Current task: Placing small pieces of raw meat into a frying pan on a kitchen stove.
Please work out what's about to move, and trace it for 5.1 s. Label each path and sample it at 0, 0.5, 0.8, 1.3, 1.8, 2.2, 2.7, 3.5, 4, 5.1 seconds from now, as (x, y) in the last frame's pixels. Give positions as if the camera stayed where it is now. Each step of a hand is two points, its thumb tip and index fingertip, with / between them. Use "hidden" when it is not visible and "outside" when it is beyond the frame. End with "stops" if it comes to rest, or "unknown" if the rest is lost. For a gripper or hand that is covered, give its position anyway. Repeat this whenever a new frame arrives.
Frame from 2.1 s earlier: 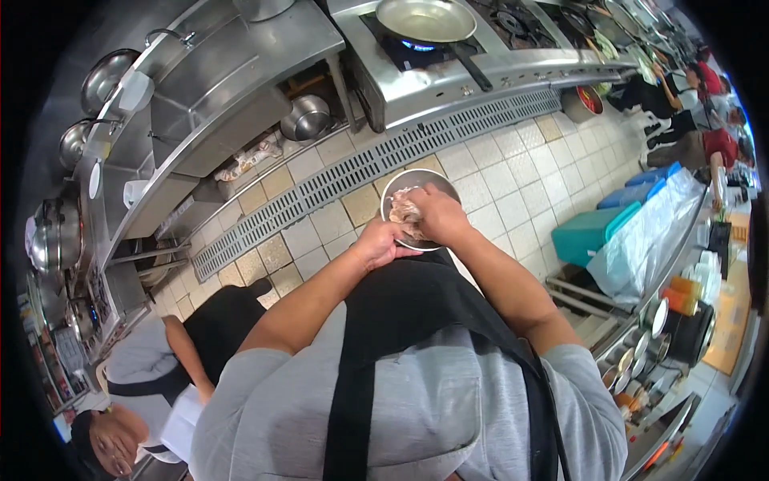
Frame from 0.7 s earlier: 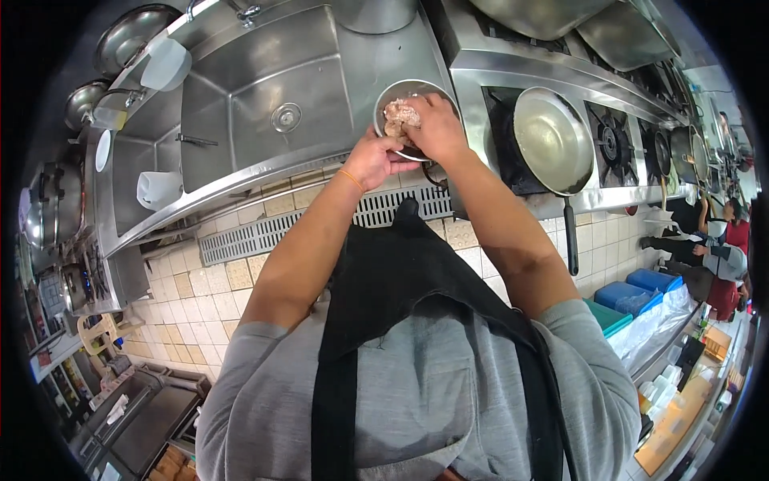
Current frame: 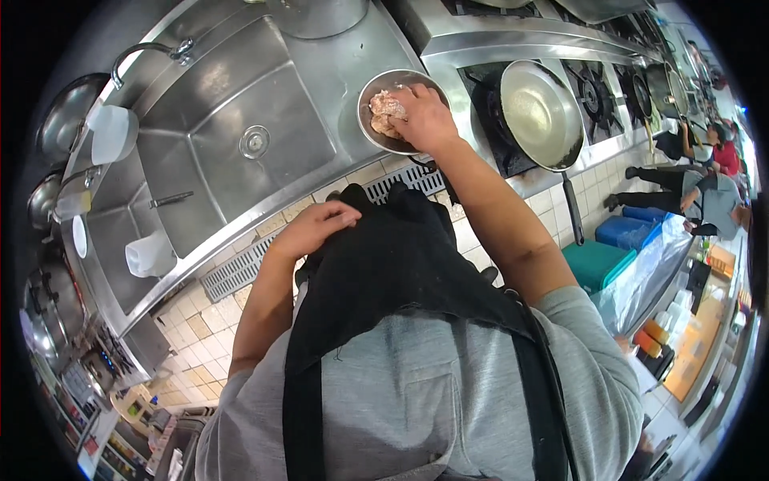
small steel mixing bowl: (402, 112) (402, 112) (402, 112) (401, 116) (394, 116) (386, 115) (395, 118) (404, 114) (407, 168) (540, 292)
heap of raw meat: (387, 112) (388, 110) (388, 111) (384, 120) (376, 117) (370, 121) (375, 120) (382, 114) (403, 170) (532, 288)
left hand: (353, 218)/(358, 216) (320, 215)/(319, 219) (337, 167)/(339, 161) (367, 135)/(359, 136) (358, 134)/(356, 133) (347, 117)/(347, 115) (359, 136)/(360, 133) (372, 134)/(372, 128) (395, 203)/(394, 178) (527, 309)/(532, 296)
right hand: (395, 119)/(395, 95) (397, 116)/(399, 91) (403, 123)/(393, 99) (393, 119)/(398, 100) (380, 137)/(376, 115) (374, 136)/(370, 104) (386, 122)/(389, 103) (398, 121)/(385, 101) (419, 178)/(421, 128) (538, 295)/(543, 278)

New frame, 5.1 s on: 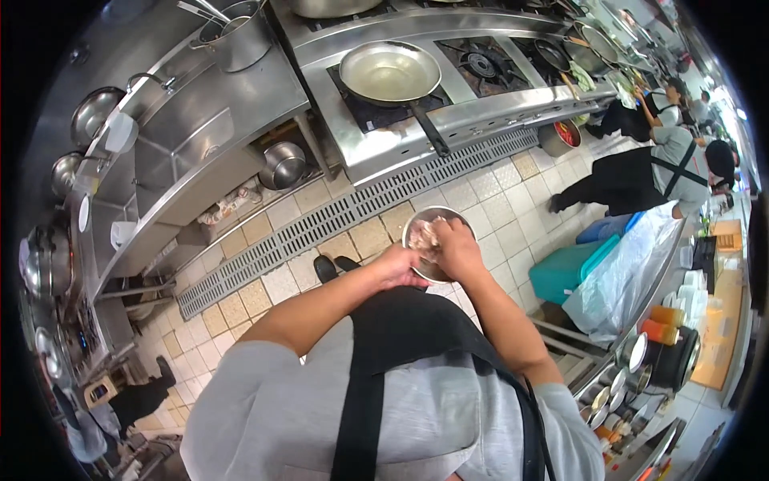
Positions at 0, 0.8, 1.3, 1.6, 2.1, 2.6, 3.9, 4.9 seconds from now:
small steel mixing bowl: (439, 244) (493, 213) (510, 170) (466, 159) (322, 135) (271, 100) (274, 102) (291, 124)
heap of raw meat: (423, 238) (483, 210) (499, 166) (454, 160) (304, 145) (277, 95) (277, 105) (281, 130)
left hand: (421, 264)/(433, 254) (478, 226)/(484, 207) (494, 189)/(496, 166) (460, 190)/(446, 164) (314, 163)/(309, 149) (260, 116)/(263, 115) (262, 111)/(262, 103) (283, 141)/(277, 132)
right hand: (436, 248)/(436, 225) (484, 219)/(493, 201) (516, 186)/(506, 152) (482, 169)/(463, 141) (312, 137)/(305, 129) (286, 82)/(278, 76) (288, 96)/(281, 90) (285, 145)/(290, 114)

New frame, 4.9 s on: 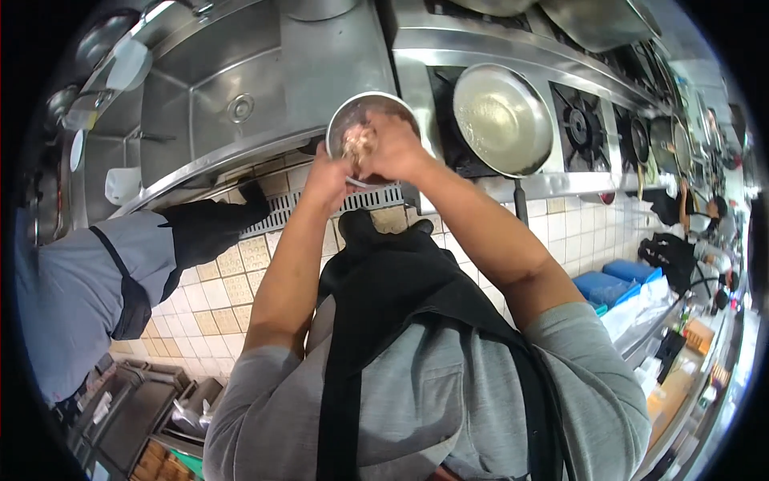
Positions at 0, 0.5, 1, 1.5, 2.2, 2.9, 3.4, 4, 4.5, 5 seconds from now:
small steel mixing bowl: (373, 139) (407, 223) (455, 253) (402, 264) (362, 277) (372, 277) (359, 269) (372, 229) (360, 125) (352, 86)
heap of raw meat: (358, 143) (385, 222) (426, 235) (376, 268) (345, 247) (351, 265) (347, 272) (361, 223) (343, 129) (342, 92)
left hand: (359, 165)/(349, 138) (389, 253)/(401, 234) (439, 285)/(443, 259) (392, 297)/(401, 272) (362, 309)/(345, 266) (361, 309)/(369, 279) (349, 295)/(358, 275) (354, 253)/(366, 233) (333, 146)/(343, 136) (336, 93)/(326, 59)
right hand: (361, 171)/(373, 122) (402, 227)/(399, 218) (443, 255)/(449, 231) (390, 290)/(386, 267) (358, 262)/(355, 242) (360, 289)/(352, 257) (361, 303)/(338, 272) (382, 221)/(374, 207) (363, 139)/(361, 119) (355, 94)/(357, 85)

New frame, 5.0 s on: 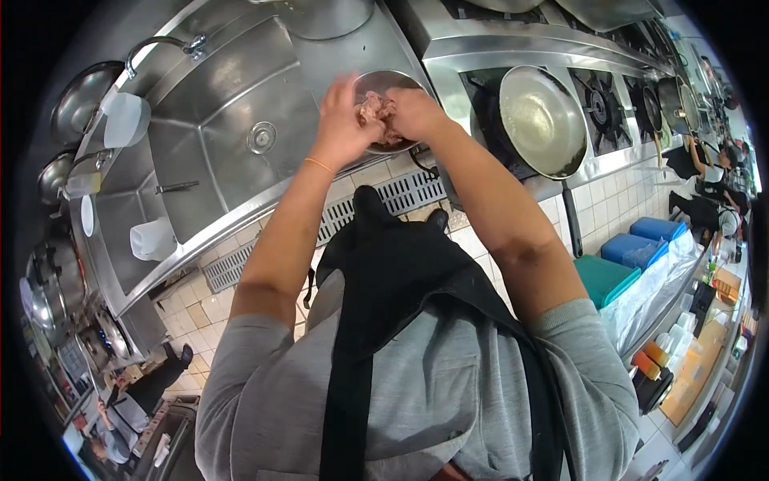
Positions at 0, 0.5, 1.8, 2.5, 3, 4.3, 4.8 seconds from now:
handful of raw meat: hidden (409, 82) (402, 89) (418, 119) (454, 177) (442, 261) (485, 245)
small piece of raw meat: hidden hidden hidden hidden hidden (551, 242) (619, 188)
left hand: (376, 120)/(355, 84) (383, 128)/(376, 99) (428, 114)/(412, 70) (428, 130)/(427, 106) (465, 183)/(464, 162) (441, 254)/(441, 240) (475, 237)/(476, 223)
right hand: (392, 116)/(391, 105) (408, 88)/(410, 76) (448, 74)/(422, 72) (438, 121)/(438, 104) (478, 180)/(474, 175) (547, 219)/(535, 211) (615, 180)/(614, 164)

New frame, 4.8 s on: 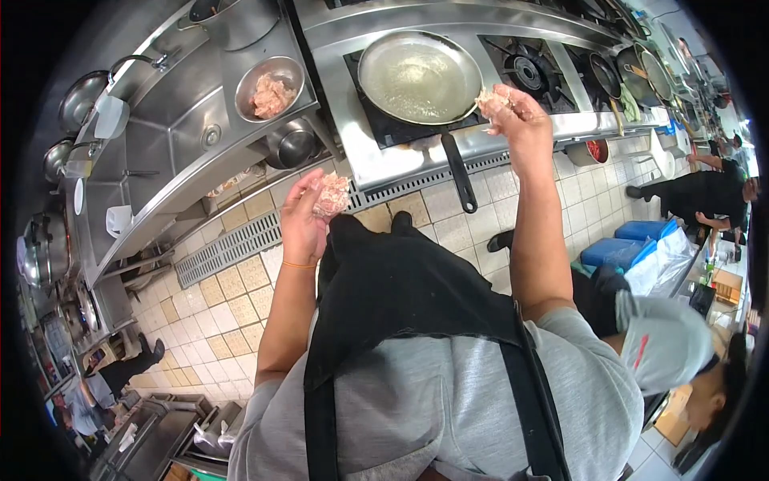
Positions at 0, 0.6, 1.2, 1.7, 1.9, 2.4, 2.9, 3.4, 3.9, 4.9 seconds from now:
handful of raw meat: (332, 195) (358, 173) (340, 196) (348, 185) (359, 174) (360, 168) (361, 166) (360, 163) (337, 159) (372, 154)
small piece of raw meat: (490, 103) (471, 92) (460, 89) (425, 98) (422, 92) stops
small piece of raw meat: hidden hidden hidden hidden hidden hidden hidden hidden (414, 142) (398, 139)
left hand: (314, 183)/(320, 172) (346, 163)/(348, 145) (328, 192)/(327, 178) (333, 184)/(334, 168) (338, 171)/(339, 159) (369, 175)/(358, 155) (372, 180)/(352, 145) (356, 169)/(351, 146) (338, 164)/(329, 141) (392, 158)/(383, 144)
right hand: (492, 101)/(494, 88) (484, 88)/(476, 84) (471, 80)/(463, 77) (429, 98)/(425, 94) (379, 182)/(366, 150) (386, 174)/(375, 164) (371, 166)/(366, 155) (387, 140)/(380, 133) (406, 127)/(403, 126) (395, 143)/(389, 139)

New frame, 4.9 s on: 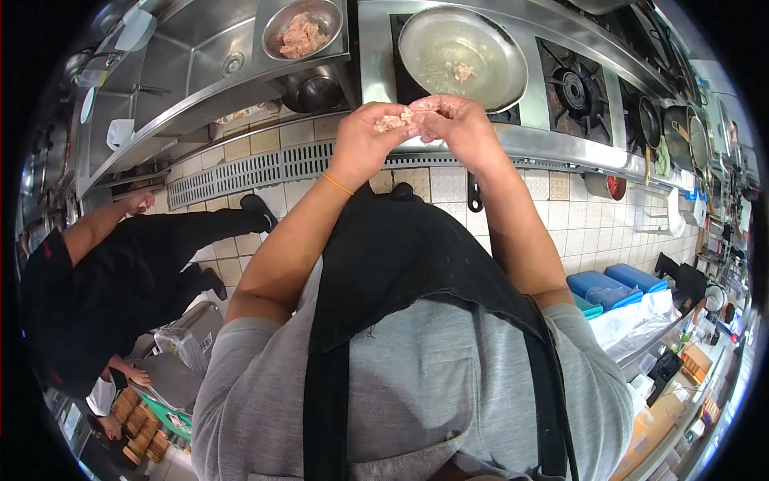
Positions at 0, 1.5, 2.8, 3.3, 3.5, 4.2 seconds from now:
handful of raw meat: (390, 121) (364, 141) (386, 130) (382, 122) (384, 120) (361, 110)
small piece of raw meat: (422, 114) (482, 66) (439, 45) stops
left hand: (411, 131)/(405, 114) (356, 126)/(360, 121) (392, 132)/(393, 122) (389, 124)/(385, 108) (387, 121)/(382, 105) (374, 127)/(373, 110)
right hand: (418, 117)/(412, 111) (487, 64)/(486, 62) (396, 141)/(397, 128) (408, 122)/(405, 112) (411, 118)/(409, 108) (383, 110)/(379, 97)

